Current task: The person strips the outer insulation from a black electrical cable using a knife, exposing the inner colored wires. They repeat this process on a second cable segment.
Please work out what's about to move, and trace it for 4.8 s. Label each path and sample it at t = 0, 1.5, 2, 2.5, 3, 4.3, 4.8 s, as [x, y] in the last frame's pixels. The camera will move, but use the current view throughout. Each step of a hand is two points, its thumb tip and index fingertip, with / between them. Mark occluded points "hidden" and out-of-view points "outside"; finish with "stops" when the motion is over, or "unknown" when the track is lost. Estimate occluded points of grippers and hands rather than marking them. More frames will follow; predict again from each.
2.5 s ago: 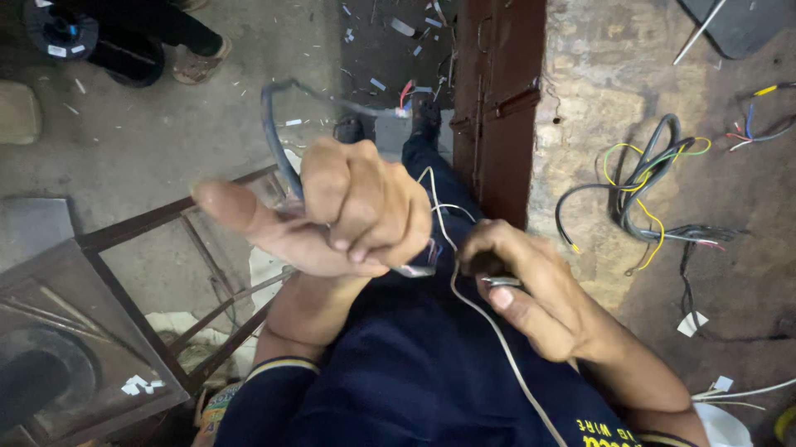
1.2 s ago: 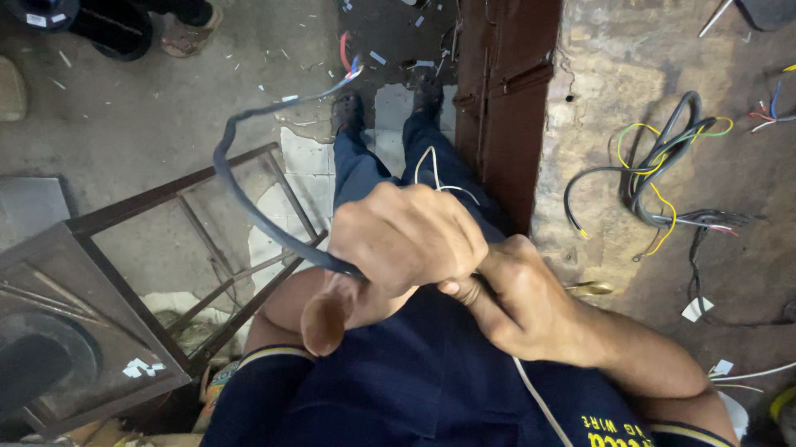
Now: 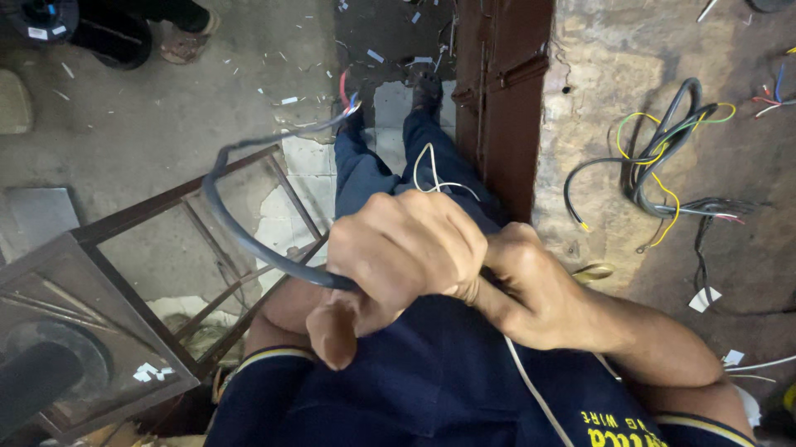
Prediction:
black multi-core cable: [243, 236] [267, 203] [264, 188] [360, 167] [401, 159] [422, 161] [388, 169]
large brass-handled scissors: [535, 273] [535, 267] [504, 253] [494, 236] [503, 219] [520, 187] [512, 189]
left hand: [319, 367]/[370, 290] [330, 270]/[380, 268] [254, 265]/[352, 260] [407, 194]/[402, 159] [449, 211]/[443, 177] [437, 205]/[437, 159] [443, 190]/[435, 175]
right hand: [446, 287]/[449, 287] [452, 272]/[448, 271] [443, 271]/[442, 251] [438, 237]/[435, 212] [467, 213]/[463, 206] [481, 199]/[480, 216] [474, 195]/[469, 213]

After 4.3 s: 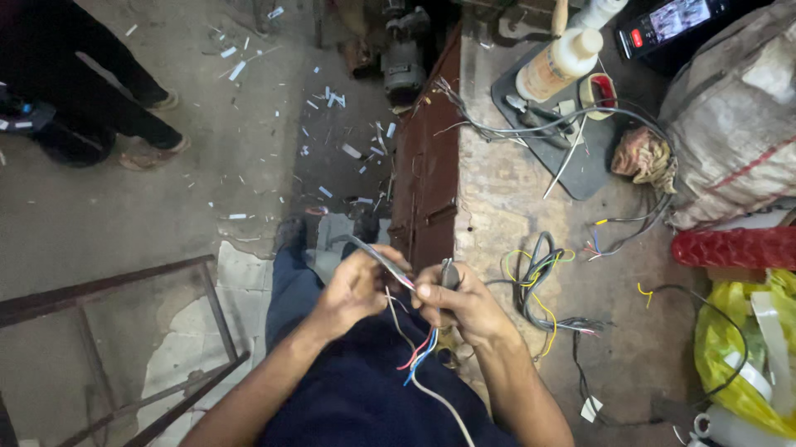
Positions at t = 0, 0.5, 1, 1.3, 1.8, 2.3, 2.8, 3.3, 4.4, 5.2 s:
black multi-core cable: [379, 258] [351, 263] [357, 265] [339, 288] [365, 255] [364, 285] [345, 288] [361, 305] [377, 276] [386, 291]
large brass-handled scissors: [449, 279] [444, 282] [457, 299] [475, 287] [493, 261] [446, 229] [406, 279] [476, 251] [516, 311] [440, 315]
left hand: [389, 292]/[389, 259] [394, 281]/[389, 269] [344, 236]/[355, 240] [356, 257]/[360, 241] [375, 278]/[385, 280] [368, 301]/[370, 308] [330, 305]/[357, 301] [349, 335]/[367, 334] [368, 307]/[391, 271] [406, 327]/[426, 228]
right hand: [423, 287]/[421, 302] [417, 285]/[412, 301] [425, 303]/[423, 319] [443, 285]/[440, 299] [471, 248]/[461, 260] [419, 220]/[415, 226] [402, 259]/[392, 260] [469, 256]/[481, 235] [511, 333]/[515, 342] [442, 371]/[484, 306]

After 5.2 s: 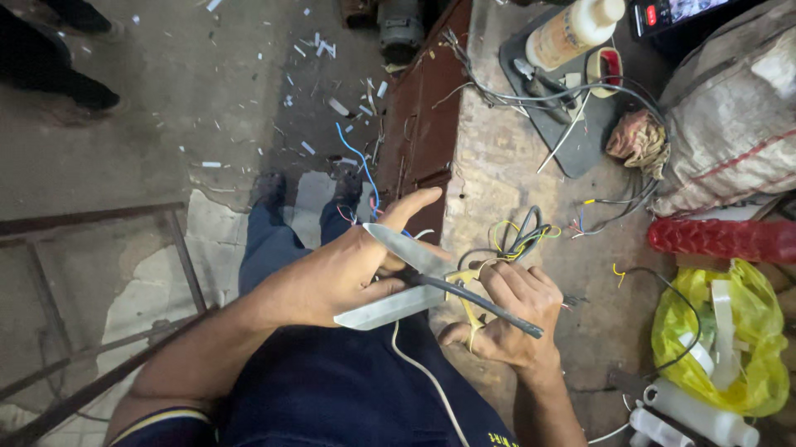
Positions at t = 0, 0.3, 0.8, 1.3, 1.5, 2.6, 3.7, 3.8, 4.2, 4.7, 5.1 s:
black multi-core cable: [388, 255] [385, 254] [375, 248] [401, 254] [404, 260] [369, 220] [367, 195] [367, 184] [354, 125] [368, 142] [407, 169]
large brass-handled scissors: [438, 283] [439, 285] [437, 276] [476, 277] [530, 227] [411, 167] [324, 215] [324, 215] [421, 173] [367, 202] [452, 176]
left hand: [406, 293]/[438, 190] [418, 298]/[443, 197] [397, 284]/[428, 189] [404, 274]/[430, 193] [405, 285]/[435, 210] [357, 231]/[355, 218] [377, 203]/[379, 193] [375, 199]/[376, 185] [340, 147]/[370, 141] [375, 176]/[384, 171] [385, 182]/[401, 207]
right hand: [436, 339]/[483, 278] [437, 325]/[478, 285] [440, 299]/[473, 284] [446, 298]/[469, 277] [476, 291]/[478, 253] [391, 237]/[399, 222] [384, 237]/[377, 224] [385, 238]/[377, 224] [411, 239]/[428, 221] [389, 227]/[391, 171] [442, 163]/[417, 143]

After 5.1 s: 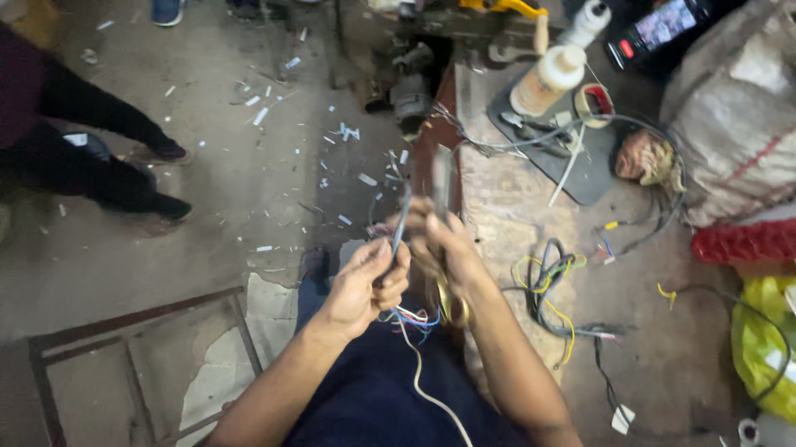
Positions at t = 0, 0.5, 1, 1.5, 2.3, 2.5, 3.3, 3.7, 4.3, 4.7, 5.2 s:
black multi-core cable: [399, 230] [376, 229] [364, 236] [388, 242] [357, 234] [346, 242] [373, 232] [381, 238] [391, 245] [383, 252] [381, 251]
large brass-handled scissors: [443, 230] [389, 190] [462, 229] [439, 234] [382, 189] [440, 205] [444, 313] [443, 312] [438, 309] stops
left hand: [382, 243]/[400, 263] [404, 262]/[431, 291] [374, 240]/[432, 263] [403, 270]/[410, 274] [368, 252]/[393, 275] [353, 246]/[391, 257] [391, 254]/[441, 270] [402, 255]/[450, 269] [399, 252]/[448, 268] [404, 259]/[440, 281] [412, 268]/[444, 286]
right hand: [430, 220]/[409, 207] [362, 219]/[354, 196] [467, 193]/[437, 187] [420, 228]/[415, 219] [341, 189]/[337, 167] [437, 206]/[417, 210] [430, 320]/[436, 334] [431, 320]/[432, 333] [425, 311]/[426, 320] [430, 311]/[428, 312] [429, 313]/[426, 306]

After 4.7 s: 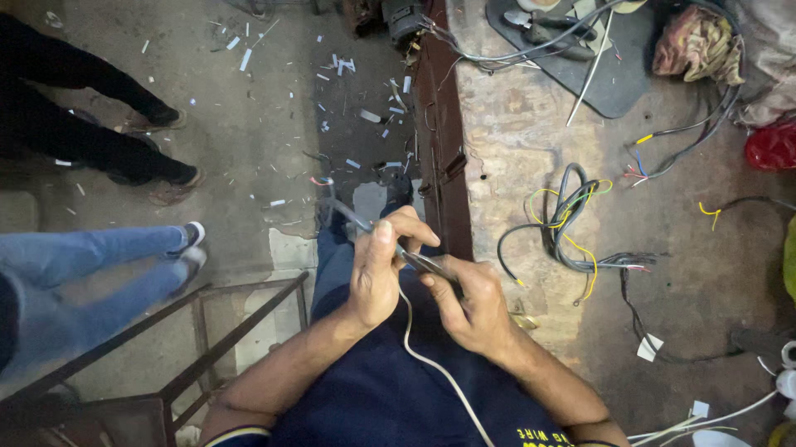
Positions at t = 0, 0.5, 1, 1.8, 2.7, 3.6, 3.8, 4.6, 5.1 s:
black multi-core cable: [358, 221] [354, 220] [347, 231] [360, 225] [366, 222] [289, 189] [295, 193] [284, 206] [305, 218]
large brass-handled scissors: [435, 269] [434, 270] [434, 273] [443, 289] [443, 290] [428, 294] [426, 295] [436, 318] [436, 319]
left hand: [382, 227]/[432, 244] [391, 238]/[436, 250] [385, 246]/[440, 253] [398, 256]/[453, 266] [398, 257]/[462, 258] [290, 214]/[341, 262] [299, 221]/[347, 269] [294, 238]/[339, 291] [316, 244]/[360, 288]
right hand: [427, 275]/[425, 275] [426, 277]/[422, 269] [427, 280]/[425, 276] [431, 294]/[433, 295] [424, 290]/[426, 283] [410, 297]/[416, 295] [411, 299]/[414, 290] [409, 324]/[411, 318] [411, 316]/[413, 311]

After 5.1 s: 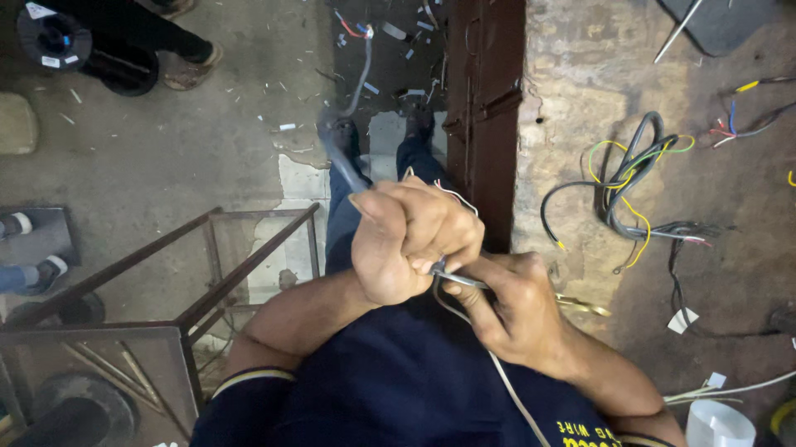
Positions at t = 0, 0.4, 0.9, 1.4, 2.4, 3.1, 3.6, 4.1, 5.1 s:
black multi-core cable: [341, 161] [320, 165] [312, 165] [319, 175] [311, 177] [316, 196] [327, 202] [304, 195] [333, 210]
large brass-handled scissors: [479, 284] [472, 279] [478, 292] [475, 296] [484, 303] [484, 308] [473, 294] [479, 285] [476, 282]
left hand: [356, 200]/[400, 249] [331, 192]/[392, 248] [311, 203]/[372, 265] [347, 222]/[392, 262] [311, 216]/[369, 274] [334, 248]/[389, 283] [375, 224]/[403, 261] [339, 231]/[379, 270] [399, 243]/[420, 264]
right hand: [450, 279]/[453, 273] [446, 275]/[452, 261] [446, 298]/[442, 283] [443, 291]/[447, 280] [455, 307]/[447, 288] [456, 311]/[452, 296] [444, 289]/[459, 274] [448, 295]/[454, 283] [442, 286]/[452, 268]

